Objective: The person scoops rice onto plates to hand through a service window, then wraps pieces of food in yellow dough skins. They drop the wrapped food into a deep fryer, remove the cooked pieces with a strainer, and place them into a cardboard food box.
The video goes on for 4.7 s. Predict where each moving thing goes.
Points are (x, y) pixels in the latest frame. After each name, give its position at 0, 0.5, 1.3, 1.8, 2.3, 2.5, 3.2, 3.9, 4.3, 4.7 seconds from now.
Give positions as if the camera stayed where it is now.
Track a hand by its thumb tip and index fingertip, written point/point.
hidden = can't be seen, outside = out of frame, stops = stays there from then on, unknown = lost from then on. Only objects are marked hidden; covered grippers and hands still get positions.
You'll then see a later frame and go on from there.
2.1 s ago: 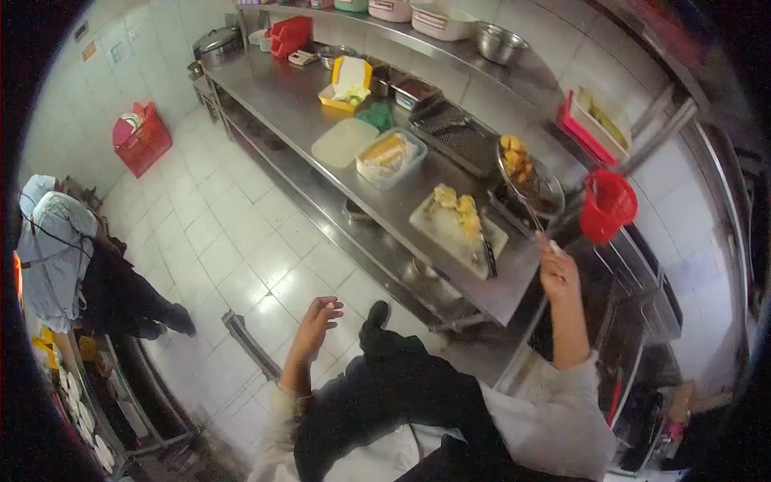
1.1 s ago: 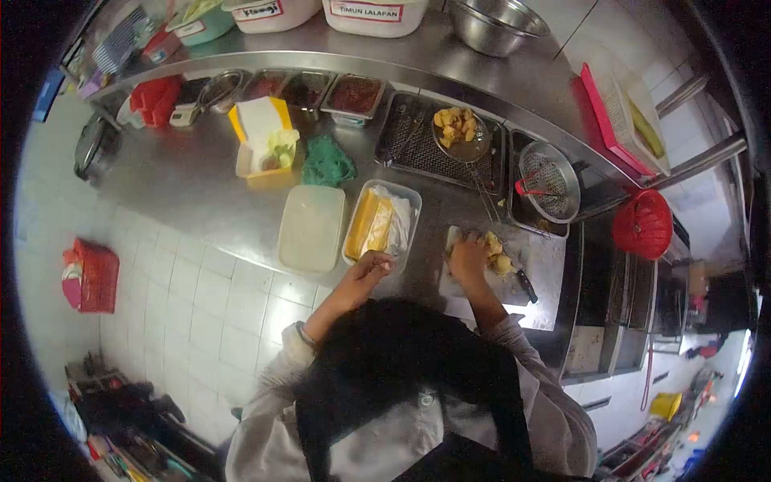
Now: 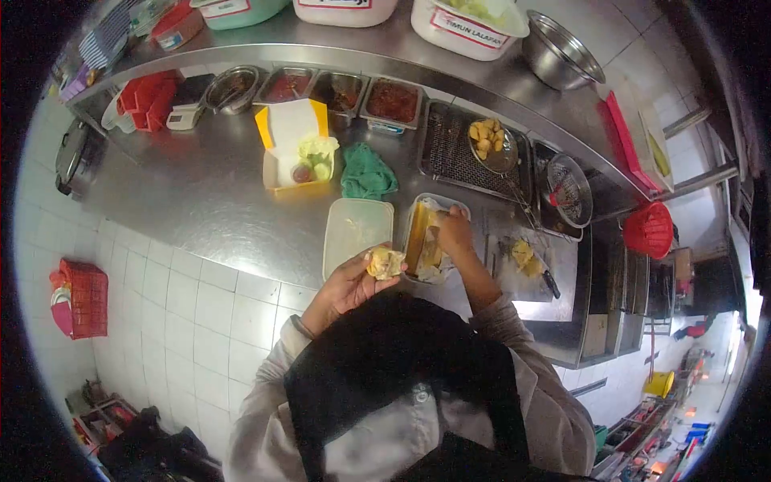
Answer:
pale yellow food piece: (385, 263) (384, 250) (386, 250) (400, 247) (402, 259) (403, 259) (403, 257) (402, 260) (398, 261) (424, 262)
left hand: (369, 252)/(392, 249) (369, 244)/(390, 242) (372, 244)/(392, 242) (385, 235)/(403, 236) (398, 251)/(414, 250) (395, 252)/(413, 248) (388, 250)/(410, 252) (389, 268)/(402, 252) (380, 267)/(395, 251) (408, 255)/(427, 252)
right hand: (435, 231)/(439, 216) (438, 231)/(440, 227) (457, 230)/(459, 222) (453, 236)/(458, 227) (406, 251)/(406, 241) (410, 257)/(408, 247) (424, 277)/(415, 269) (440, 238)/(442, 229) (446, 240)/(448, 233) (469, 244)/(464, 229)

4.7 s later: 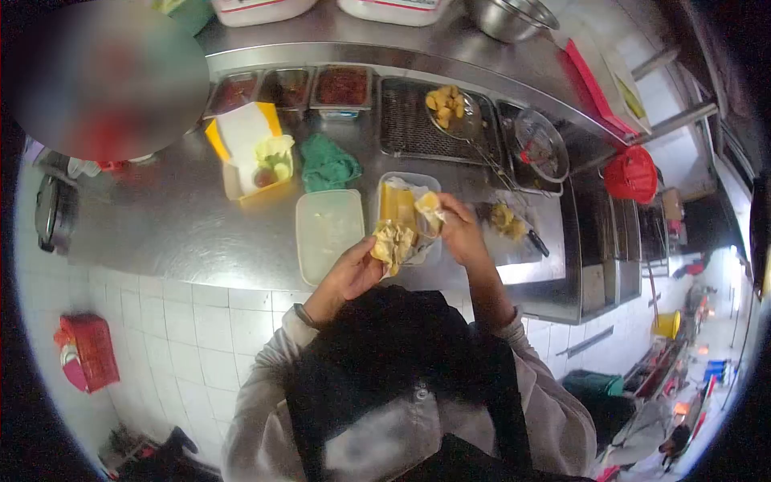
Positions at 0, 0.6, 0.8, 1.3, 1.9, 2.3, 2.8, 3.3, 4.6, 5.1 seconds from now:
pale yellow food piece: (393, 243) (453, 288) (478, 304) (542, 354) (578, 351) (593, 334) (625, 306) (609, 241) hidden hidden
pale yellow food piece: (513, 228) (513, 228) (513, 228) (513, 228) (513, 228) (513, 228) (513, 228) (513, 228) (503, 240) (464, 343)
left hand: (375, 239)/(395, 233) (441, 301)/(451, 291) (470, 306)/(474, 312) (540, 339)/(546, 346) (576, 336)/(578, 343) (599, 330)/(596, 330) (624, 303)/(622, 304) (600, 295)/(593, 292) (505, 250)/(493, 237) (452, 349)/(464, 332)
right hand: (440, 216)/(431, 202) (466, 272)/(465, 259) (490, 304)/(487, 290) (549, 367)/(551, 361) (585, 353)/(594, 346) (596, 336)/(600, 336) (628, 311)/(625, 298) (610, 237)/(611, 233) (594, 266)/(593, 256) (390, 216)/(378, 212)

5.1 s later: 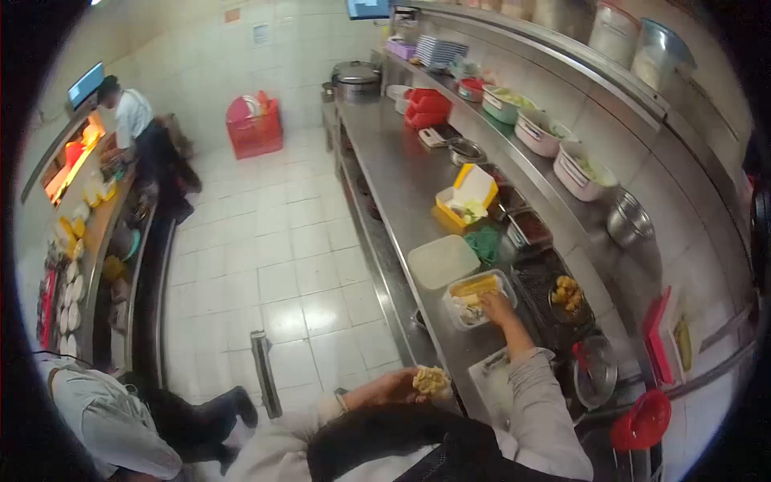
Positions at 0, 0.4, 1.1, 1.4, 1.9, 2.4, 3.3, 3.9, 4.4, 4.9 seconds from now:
pale yellow food piece: (430, 381) (425, 348) (451, 341) (459, 340) (454, 336) (436, 321) (440, 298) (447, 300) (440, 285) (428, 288)
left hand: (422, 371)/(439, 377) (408, 340)/(433, 341) (436, 333)/(455, 337) (443, 334)/(461, 336) (443, 332)/(456, 333) (425, 317)/(443, 322) (430, 291)/(445, 302) (439, 292)/(452, 302) (432, 280)/(444, 287) (419, 283)/(433, 291)
right hand: (486, 308)/(483, 300) (482, 299)/(482, 296) (478, 294)/(481, 291) (475, 300)/(475, 296) (475, 302)/(477, 298) (475, 301)/(473, 298) (475, 297)/(476, 295) (478, 293)/(479, 288) (502, 288)/(502, 285) (433, 342)/(437, 334)

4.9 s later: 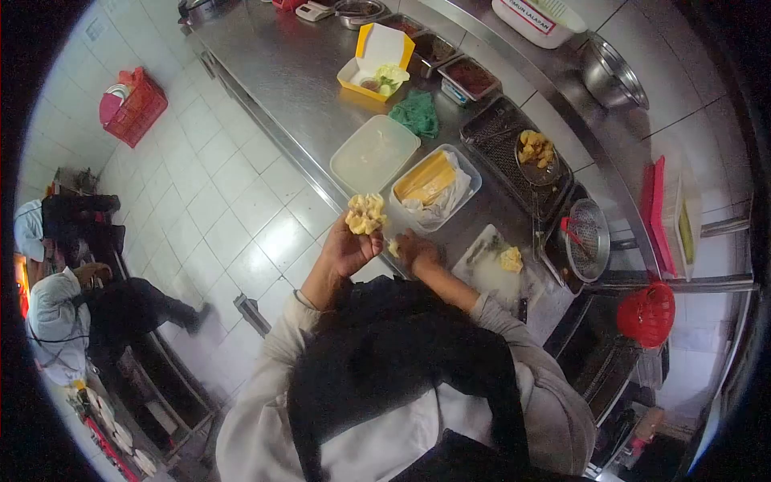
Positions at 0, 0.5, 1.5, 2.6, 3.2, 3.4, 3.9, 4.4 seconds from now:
pale yellow food piece: (366, 213) (414, 241) (428, 248) (407, 240) (362, 236) (354, 244) (339, 250) (336, 242)
left hand: (353, 208)/(374, 212) (407, 224)/(426, 233) (421, 239)/(437, 248) (394, 236)/(413, 242) (341, 252)/(360, 237) (331, 257)/(353, 244) (321, 257)/(338, 236) (316, 246)/(334, 231)
right hand: (399, 250)/(401, 238) (419, 237)/(425, 222) (432, 238)/(432, 233) (420, 256)/(413, 242) (427, 197)/(425, 191) (427, 201)/(426, 196) (428, 185)/(428, 181) (427, 196)/(425, 191)

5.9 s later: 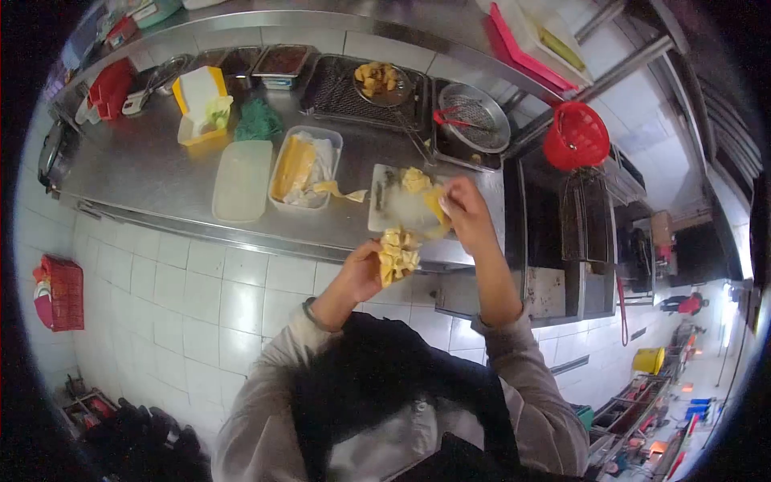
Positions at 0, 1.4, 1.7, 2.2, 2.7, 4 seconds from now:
pale yellow food piece: (398, 253) (573, 371) (590, 353) (604, 337) (610, 305) hidden
left hand: (383, 247)/(405, 237) (578, 362)/(576, 367) (592, 342)/(593, 348) (603, 330)/(604, 333) (612, 305)/(606, 301) (529, 360)/(523, 344)
right hand: (443, 200)/(447, 192) (580, 377)/(586, 370) (594, 369)/(598, 366) (607, 347)/(609, 342) (610, 313)/(611, 298) (662, 244)/(666, 228)

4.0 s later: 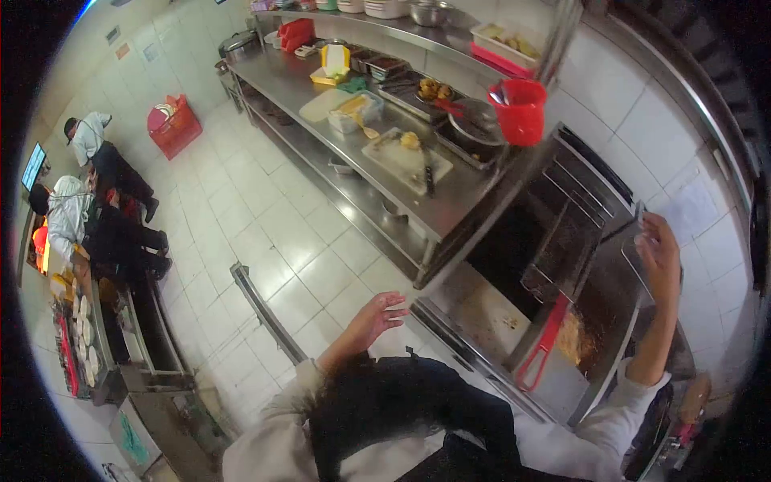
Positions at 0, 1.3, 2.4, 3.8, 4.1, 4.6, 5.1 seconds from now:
pale yellow food piece: (410, 141) (410, 141) (384, 122) (348, 103) (352, 120) (352, 110) (345, 95)
left hand: (383, 299)/(399, 294) (305, 151)/(311, 156) (374, 119)/(389, 107) (343, 105)/(354, 106) (345, 116)/(359, 123) (352, 111)/(363, 113) (348, 110)/(357, 114)
right hand: (641, 238)/(651, 215) (376, 126)/(373, 128) (397, 134)/(401, 142) (405, 154)/(407, 155) (362, 110)/(362, 111) (360, 107)/(363, 106) (349, 82)/(349, 72)

